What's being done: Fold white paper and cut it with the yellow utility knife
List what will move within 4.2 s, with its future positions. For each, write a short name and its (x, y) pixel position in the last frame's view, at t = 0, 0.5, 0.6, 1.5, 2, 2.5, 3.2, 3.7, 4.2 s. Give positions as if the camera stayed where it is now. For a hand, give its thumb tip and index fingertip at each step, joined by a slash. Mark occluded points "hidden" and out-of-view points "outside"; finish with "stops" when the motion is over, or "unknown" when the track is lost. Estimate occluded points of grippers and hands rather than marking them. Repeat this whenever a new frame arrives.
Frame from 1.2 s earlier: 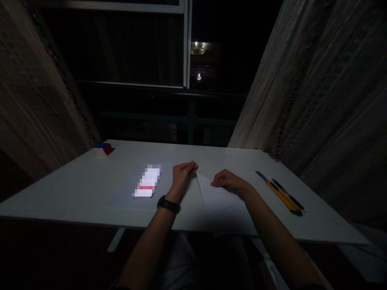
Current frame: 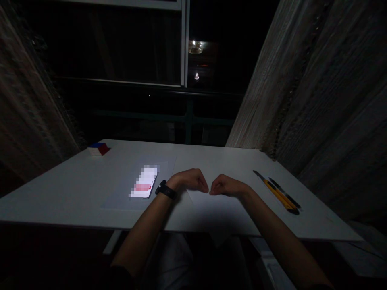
folded white paper: (216, 211) (213, 209) (213, 210) (218, 210) (224, 208) (219, 210) stops
left hand: (205, 193)/(208, 192) (200, 190)/(204, 190) (200, 191)/(204, 190) (202, 191)/(203, 191) (193, 189)/(194, 191) (211, 190)/(212, 189) (208, 188)/(207, 190) stops
right hand: (211, 196)/(214, 197) (222, 195)/(221, 195) (226, 195)/(224, 197) (211, 191)/(214, 193) (218, 190)/(222, 194) (216, 190)/(216, 193) (223, 192)/(223, 196) (236, 192)/(240, 198) (212, 190)/(214, 193)

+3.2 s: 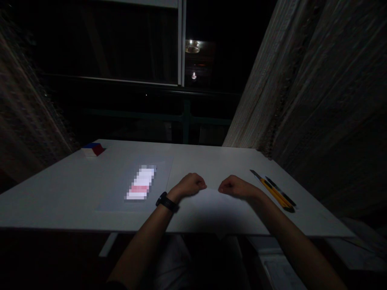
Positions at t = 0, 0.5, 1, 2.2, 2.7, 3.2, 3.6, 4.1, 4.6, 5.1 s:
folded white paper: (215, 209) (216, 208) (216, 207) (220, 206) (219, 210) (215, 206) (215, 204) (220, 202) (224, 202) (219, 205)
left hand: (205, 187)/(205, 190) (202, 187)/(203, 189) (204, 188)/(204, 192) (206, 185)/(206, 184) (206, 190)/(208, 191) (198, 189)/(200, 190) (201, 187)/(199, 188) (192, 188)/(190, 192) (184, 184)/(183, 188) (212, 193)/(205, 192)
right hand: (220, 191)/(221, 196) (233, 191)/(237, 197) (209, 190)/(211, 192) (216, 188)/(218, 192) (216, 191)/(214, 194) (231, 185)/(229, 188) (217, 188)/(220, 190) (225, 187)/(228, 190) (228, 187)/(232, 190) (219, 189)/(222, 191)

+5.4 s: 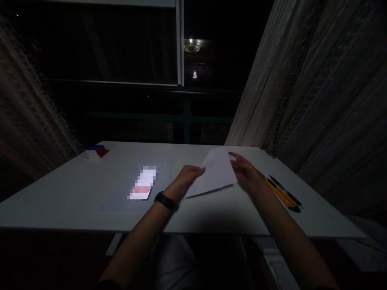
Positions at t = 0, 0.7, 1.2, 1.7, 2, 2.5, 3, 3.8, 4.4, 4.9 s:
folded white paper: (215, 173) (209, 174) (208, 178) (208, 185) (210, 188) (213, 190) (212, 186) (214, 192) (212, 187) (213, 192)
left hand: (208, 170)/(204, 177) (202, 167)/(199, 169) (197, 171)/(194, 171) (207, 194)/(208, 182) (208, 199)/(207, 184) (208, 199)/(206, 184) (218, 213)/(225, 200) (207, 202)/(212, 191) (221, 214)/(227, 203) (205, 201)/(207, 189)
right hand: (232, 161)/(227, 156) (214, 176)/(212, 173) (216, 177)/(217, 167) (204, 208)/(207, 187) (209, 213)/(212, 193) (219, 220)/(221, 202) (226, 220)/(222, 205) (223, 221)/(223, 205) (230, 221)/(224, 207) (227, 220)/(224, 207)

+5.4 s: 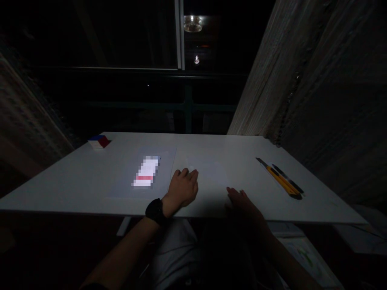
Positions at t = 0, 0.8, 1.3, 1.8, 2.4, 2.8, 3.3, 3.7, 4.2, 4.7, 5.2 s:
folded white paper: (213, 181) (213, 180) (211, 180) (215, 179) (216, 176) (212, 175) (215, 179) (208, 176) (216, 179) (225, 181) (210, 180)
left hand: (198, 183)/(200, 173) (201, 182)/(202, 171) (198, 181)/(198, 172) (204, 183)/(203, 171) (218, 206)/(223, 186) (219, 212)/(224, 189) (198, 182)/(208, 183) (182, 153)/(190, 160) (181, 152)/(189, 158) (191, 159)/(191, 170) (193, 172)/(189, 167)
right hand: (229, 206)/(225, 191) (229, 207)/(226, 192) (229, 206)/(225, 193) (233, 208)/(226, 197) (223, 173)/(218, 168) (215, 174)/(213, 166) (222, 184)/(213, 175) (216, 171)/(215, 168) (217, 166)/(218, 165) (224, 162)/(225, 162) (209, 187)/(211, 189)

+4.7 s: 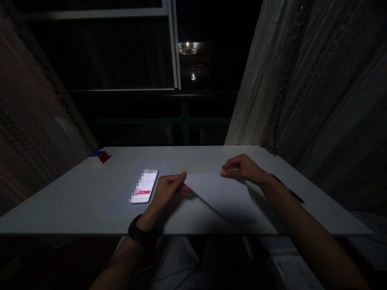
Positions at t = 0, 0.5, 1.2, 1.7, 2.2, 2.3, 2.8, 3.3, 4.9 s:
folded white paper: (223, 193) (208, 193) (210, 193) (217, 197) (221, 198) (219, 198) (218, 197) (218, 197) (220, 192)
left hand: (187, 173)/(189, 183) (191, 185)/(188, 180) (208, 197)/(209, 184) (209, 198)/(209, 183) (208, 197)/(212, 184) (209, 197)/(213, 187) (211, 205)/(214, 202) (212, 205)/(213, 205) unknown
right hand: (220, 175)/(222, 174) (208, 200)/(210, 202) (213, 204)/(208, 201) (231, 212)/(228, 212) (237, 206)/(237, 206) (229, 209)/(227, 203) (228, 209)/(223, 206) (231, 209)/(222, 205) (227, 199)/(224, 198)

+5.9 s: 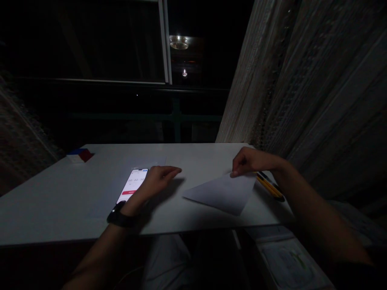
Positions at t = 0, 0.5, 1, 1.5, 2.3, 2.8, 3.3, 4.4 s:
folded white paper: (227, 193) (209, 187) (195, 168) (197, 171) (208, 179) (208, 181) (200, 171) (206, 180)
left hand: (181, 174)/(183, 174) (205, 175)/(196, 183) (188, 159)/(192, 161) (190, 162)/(190, 163) (199, 177)/(197, 176) (196, 176)/(196, 174) (195, 168)/(197, 170) (198, 172)/(197, 176)
right hand: (232, 177)/(235, 178) (216, 157)/(217, 159) (209, 165)/(209, 163) (204, 173)/(203, 167) (213, 179)/(207, 171) (214, 179)/(209, 172) (209, 172)/(205, 161) (212, 162)/(205, 161)

